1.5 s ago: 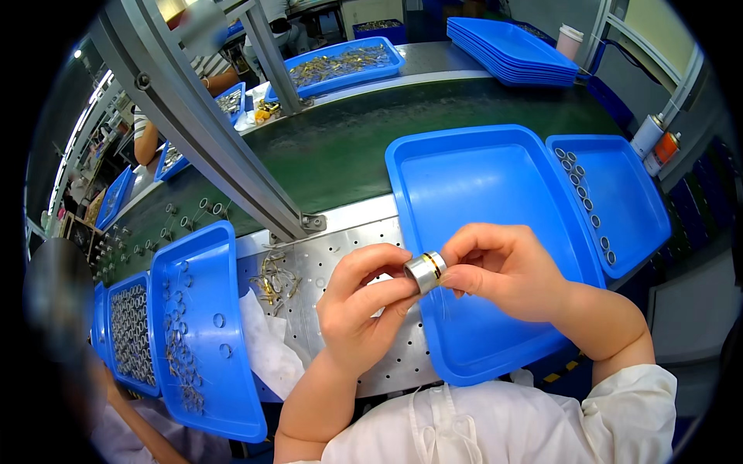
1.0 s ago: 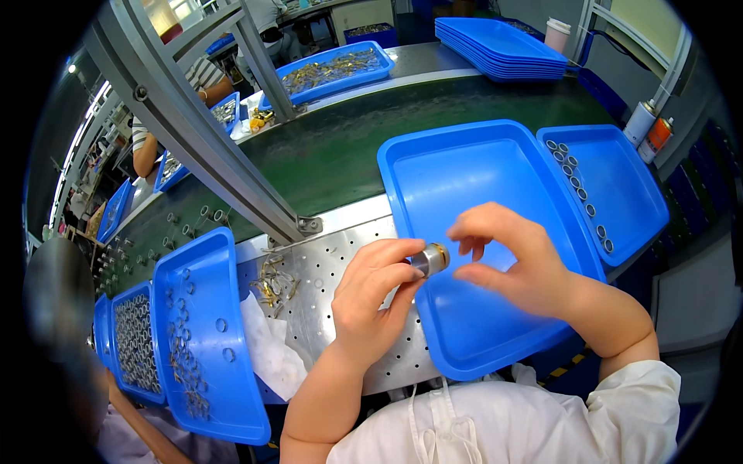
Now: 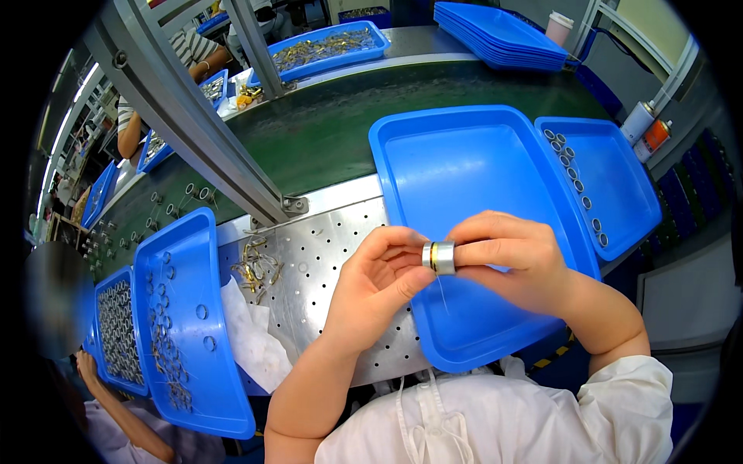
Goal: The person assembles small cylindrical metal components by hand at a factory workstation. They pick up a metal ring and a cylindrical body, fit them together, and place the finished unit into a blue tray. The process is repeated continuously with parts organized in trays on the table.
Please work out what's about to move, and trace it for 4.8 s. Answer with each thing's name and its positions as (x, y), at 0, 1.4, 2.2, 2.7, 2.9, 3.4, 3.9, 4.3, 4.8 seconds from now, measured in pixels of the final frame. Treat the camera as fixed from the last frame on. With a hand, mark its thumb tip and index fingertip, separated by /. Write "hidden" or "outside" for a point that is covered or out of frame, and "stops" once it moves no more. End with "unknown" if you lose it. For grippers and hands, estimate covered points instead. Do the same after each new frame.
metal cylinder with yellow band and wires: (439, 258) (459, 283) (463, 308) (464, 305) (458, 280) (459, 277) (456, 282) (461, 281) (465, 281)
left hand: (429, 271)/(421, 231) (450, 307)/(445, 267) (452, 328)/(450, 296) (459, 324)/(448, 292) (447, 296)/(441, 268) (448, 297)/(446, 277) (441, 296)/(438, 284) (446, 298)/(446, 280) (447, 296)/(448, 280)
right hand: (457, 269)/(450, 254) (470, 303)/(470, 286) (473, 323)/(477, 307) (470, 320)/(473, 301) (468, 301)/(468, 283) (468, 299)/(472, 282) (464, 302)/(467, 285) (469, 301)/(473, 284) (469, 303)/(474, 282)

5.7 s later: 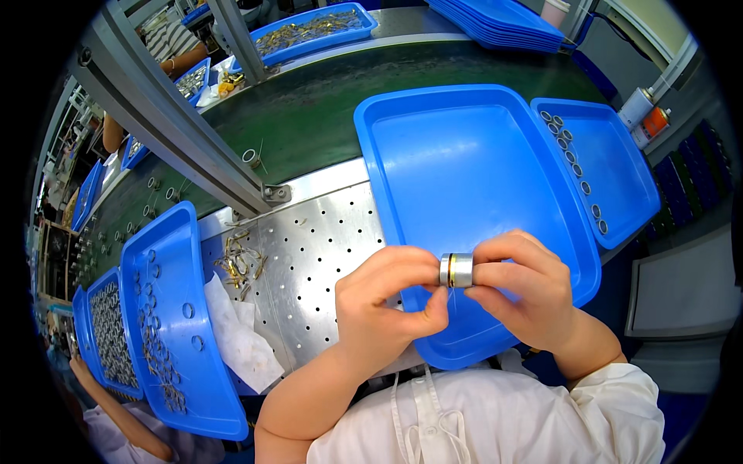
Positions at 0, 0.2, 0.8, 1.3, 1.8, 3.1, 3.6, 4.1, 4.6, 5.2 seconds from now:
metal cylinder with yellow band and wires: (456, 270) (454, 271) (453, 278) (453, 275) (455, 272) (718, 194) hidden hidden hidden hidden
left hand: (440, 288)/(437, 273) (438, 288)/(441, 272) (439, 290)/(437, 275) (438, 289)/(436, 277) (441, 291)/(440, 276) (696, 245)/(713, 218) unknown

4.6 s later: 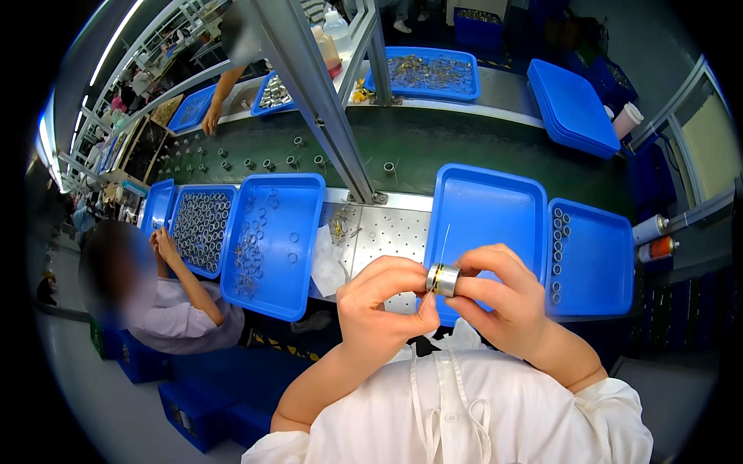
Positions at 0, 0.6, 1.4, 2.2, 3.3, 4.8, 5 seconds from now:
metal cylinder with yellow band and wires: (442, 280) (404, 278) (399, 273) (410, 296) (320, 336) (409, 308) (415, 312)
small wired metal cylinder: (389, 168) (389, 168) (389, 168) (389, 168) (389, 168) (563, 243) (562, 243)
left hand: (427, 296)/(427, 283) (386, 292)/(394, 277) (386, 289)/(386, 272) (392, 309)/(397, 296) (314, 344)/(317, 340) (401, 309)/(406, 311) (408, 313)/(412, 315)
right hand: (449, 299)/(458, 284) (423, 301)/(414, 279) (410, 294)/(409, 276) (430, 318)/(423, 300) (402, 169)/(403, 166) (561, 252)/(558, 249) (560, 252)/(557, 249)

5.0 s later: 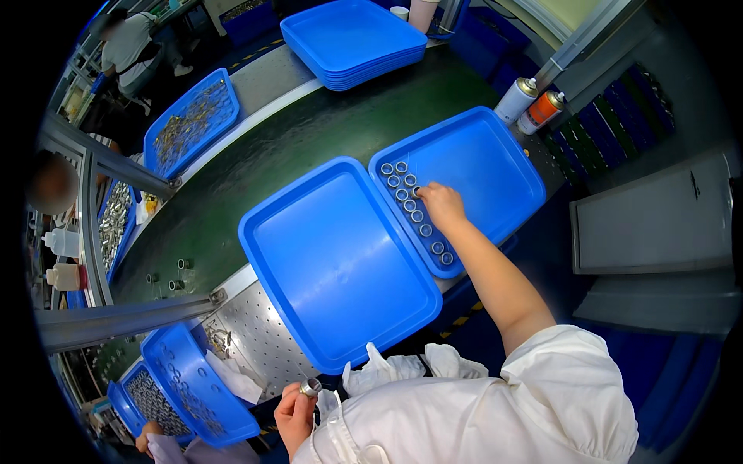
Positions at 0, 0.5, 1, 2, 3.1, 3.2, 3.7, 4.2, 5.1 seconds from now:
metal cylinder with yellow band and wires: (311, 387) (312, 384) (317, 392) (278, 436) (295, 387) (297, 387) (298, 391) (297, 397) (284, 437)
small wired metal cylinder: (185, 263) (185, 263) (185, 263) hidden (429, 217) stops
small wired metal cylinder: (175, 284) (175, 284) (175, 284) (189, 275) (425, 205) stops
small wired metal cylinder: (152, 277) (152, 277) (152, 277) (152, 277) (152, 277) (152, 277) (152, 277) (152, 277) (168, 259)
left hand: (306, 395)/(311, 392) (308, 392)/(313, 390) (315, 403)/(316, 396) (279, 443)/(279, 437) (285, 392)/(293, 387) (286, 393)/(294, 386) (288, 397)/(296, 391) (291, 405)/(297, 402) (281, 443)/(286, 438)
right hand: (424, 197)/(419, 195) (431, 212)/(428, 205) (337, 229)/(331, 223) (191, 273)/(187, 272) (435, 225)/(432, 223) (437, 223)/(433, 220) (441, 230)/(444, 226) (421, 226)/(422, 222) (173, 257)/(170, 255)

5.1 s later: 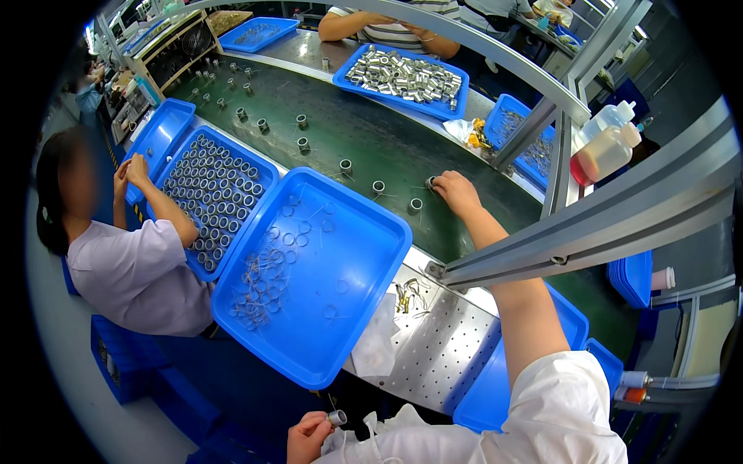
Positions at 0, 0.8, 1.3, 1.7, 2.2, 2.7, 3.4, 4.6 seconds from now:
metal cylinder with yellow band and wires: (337, 419) (352, 411) (339, 405) (403, 399) (459, 444) (465, 452) (465, 446) (439, 445)
small wired metal cylinder: (432, 182) hidden hidden hidden (557, 408) (557, 406) (556, 407) hidden
small wired metal cylinder: (416, 205) (420, 207) (540, 346) (583, 404) (566, 401) stops
left hand: (328, 421)/(334, 419) (344, 414)/(349, 411) (332, 405)/(338, 403) (393, 401)/(400, 400) (452, 446)/(455, 446) (459, 455)/(462, 456) (460, 450)/(462, 450) (431, 451)/(433, 448)
right hand: (437, 188)/(436, 183) (437, 210)/(428, 205) (497, 233)/(496, 227) (581, 410)/(582, 407) (554, 416)/(553, 413) (554, 419)/(559, 417) (555, 411)/(558, 410) (545, 381)/(547, 378)

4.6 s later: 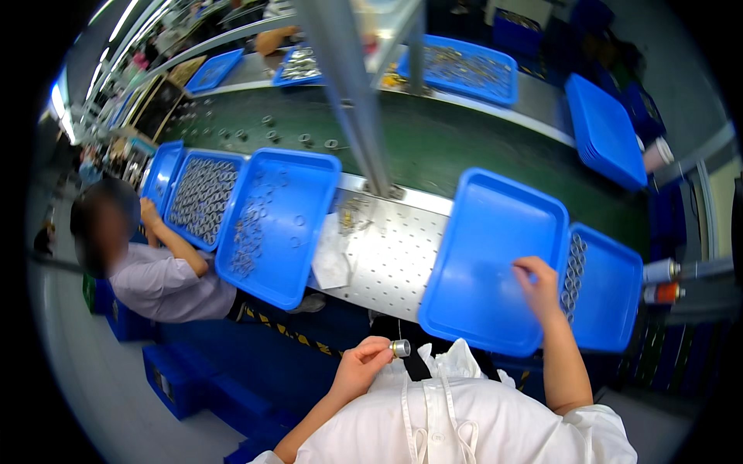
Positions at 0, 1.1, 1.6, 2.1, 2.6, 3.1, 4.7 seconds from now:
metal cylinder with yellow band and wires: (399, 348) (288, 331) (294, 328) (366, 318) (424, 349) (435, 356) hidden
small wired metal cylinder: (332, 144) hidden hidden hidden (578, 325) (573, 319) (573, 318)
small wired metal cylinder: (304, 139) (319, 140) (300, 130) (565, 306) (564, 325) stops
left hand: (390, 354)/(395, 353) (281, 335)/(288, 333) (287, 332)/(293, 331) (356, 318)/(364, 318) (415, 351)/(421, 352) (427, 358)/(433, 359) unknown
right hand: (516, 270)/(516, 266) (331, 140)/(327, 135) (308, 138)/(305, 134) (559, 316)/(562, 311) (579, 331)/(578, 328) stops

